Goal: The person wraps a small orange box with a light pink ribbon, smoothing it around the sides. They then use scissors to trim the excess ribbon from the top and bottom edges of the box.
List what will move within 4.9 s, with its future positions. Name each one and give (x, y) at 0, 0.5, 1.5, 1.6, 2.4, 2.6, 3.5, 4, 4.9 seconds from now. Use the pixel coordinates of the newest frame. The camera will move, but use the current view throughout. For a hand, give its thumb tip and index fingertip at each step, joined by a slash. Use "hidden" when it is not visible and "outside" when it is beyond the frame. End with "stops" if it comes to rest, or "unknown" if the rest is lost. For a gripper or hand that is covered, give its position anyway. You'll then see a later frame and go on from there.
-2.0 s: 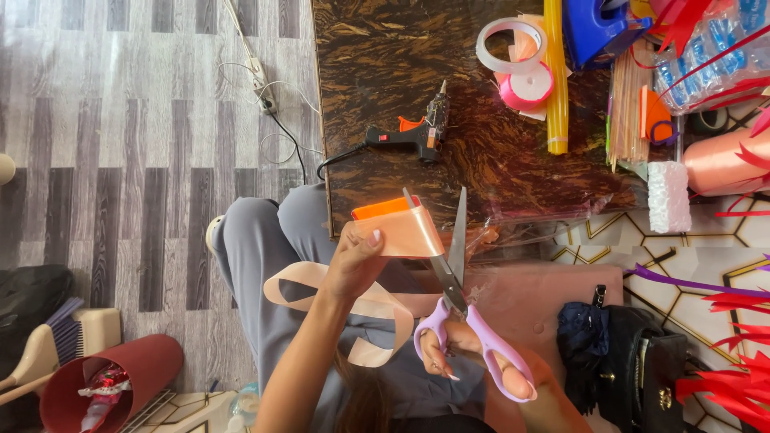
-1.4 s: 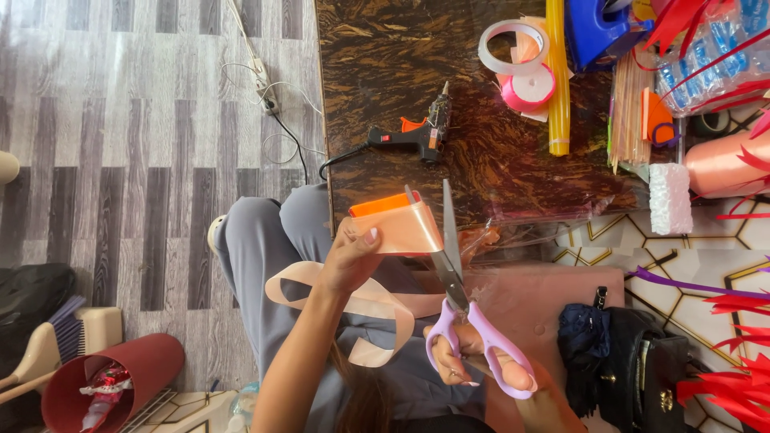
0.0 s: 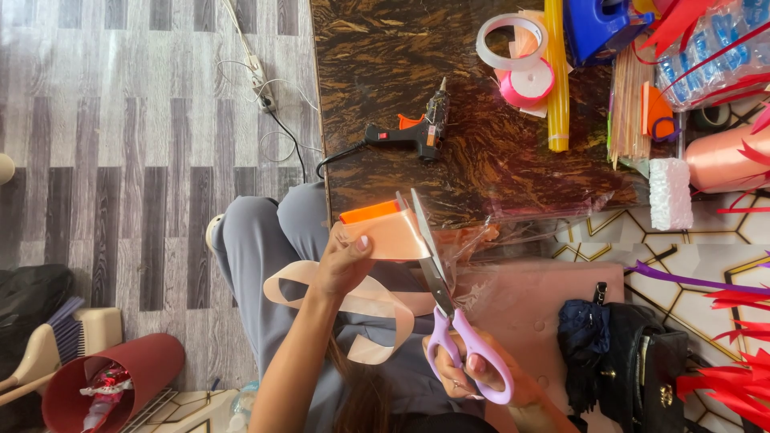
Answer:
purple-handled scissors: (443, 298) (437, 298) (442, 291) (440, 291) (482, 228) (439, 217) (418, 186) stops
flat orange box with red edges: (375, 223) (370, 225) (382, 225) (382, 227) (371, 225) (366, 223) (400, 222) (409, 248) (425, 223)
small bundle of light pink ribbon pieces: (390, 238) (387, 243) (399, 246) (398, 247) (385, 242) (380, 240) (417, 225) (418, 245) (372, 225)
left hand: (371, 241)/(371, 255) (369, 242)/(338, 254) (383, 247)/(364, 260) (381, 247)/(349, 261) (367, 244)/(372, 249) (359, 246)/(368, 250) (397, 243)/(422, 234) (403, 232)/(422, 227) (368, 215)/(379, 202)
right hand: (475, 364)/(437, 356) (464, 357)/(455, 364) (457, 353)/(446, 364) (461, 355)/(451, 353) (470, 276)/(474, 289) (466, 255)/(483, 237) (412, 236)/(412, 214) (407, 246)/(405, 230) (431, 225)/(438, 217)

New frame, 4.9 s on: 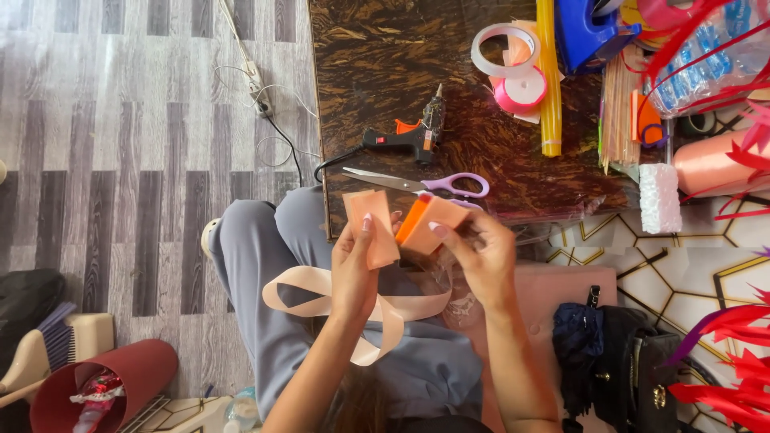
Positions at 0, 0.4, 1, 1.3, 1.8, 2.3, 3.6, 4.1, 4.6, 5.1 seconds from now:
flat orange box with red edges: (425, 225) (395, 239) (399, 235) (400, 232) (409, 229) (444, 204) (472, 157) stops
small bundle of light pink ribbon pieces: (372, 227) (391, 192) (380, 193) (379, 197) (385, 200) (399, 225) (396, 210) (406, 212) (408, 195) (406, 186)
left hand: (368, 217)/(378, 205) (373, 221)/(403, 206) (374, 207)/(396, 197) (377, 205)/(394, 194) (401, 212)/(401, 198) (402, 214)/(404, 202) (402, 191)/(413, 177) (419, 203)/(430, 185) (414, 179)/(438, 179) (419, 164)/(446, 173)
right hand: (431, 227)/(438, 219) (407, 250)/(400, 250) (395, 248)/(430, 205) (409, 228)/(423, 201) (425, 218)/(440, 205) (463, 194)/(484, 186) (446, 229)/(454, 217) (444, 269)/(440, 263) (504, 135)/(536, 99) (500, 95)/(542, 26)

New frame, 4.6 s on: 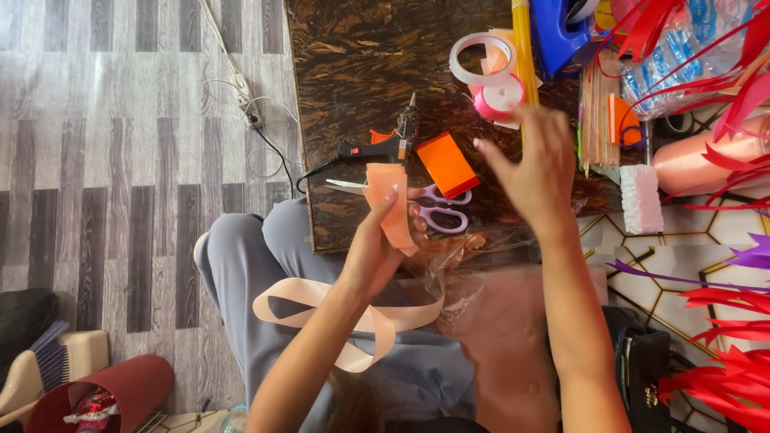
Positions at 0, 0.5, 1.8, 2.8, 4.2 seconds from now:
small bundle of light pink ribbon pieces: (390, 207) (386, 199) (503, 64) (501, 70) (486, 121)
clear tape roll: (482, 59) (481, 57) (398, 42) stops
bright pink ribbon spool: (499, 97) (498, 95) (415, 72) stops
bundle of yellow glue sticks: (526, 75) (526, 75) (554, 45) (583, 70) (494, 121)
pile of light pink ribbon strips: (497, 64) (497, 64) (497, 64) (519, 113) (486, 133)
left hand: (393, 192)/(418, 190) (396, 178)/(424, 185) (496, 77)/(484, 79) (547, 95)/(532, 44) (386, 172)/(388, 143)
right hand: (481, 145)/(509, 110) (477, 105)/(513, 37) (545, 103)/(564, 96) (562, 143)/(583, 138) (503, 179)/(524, 151)

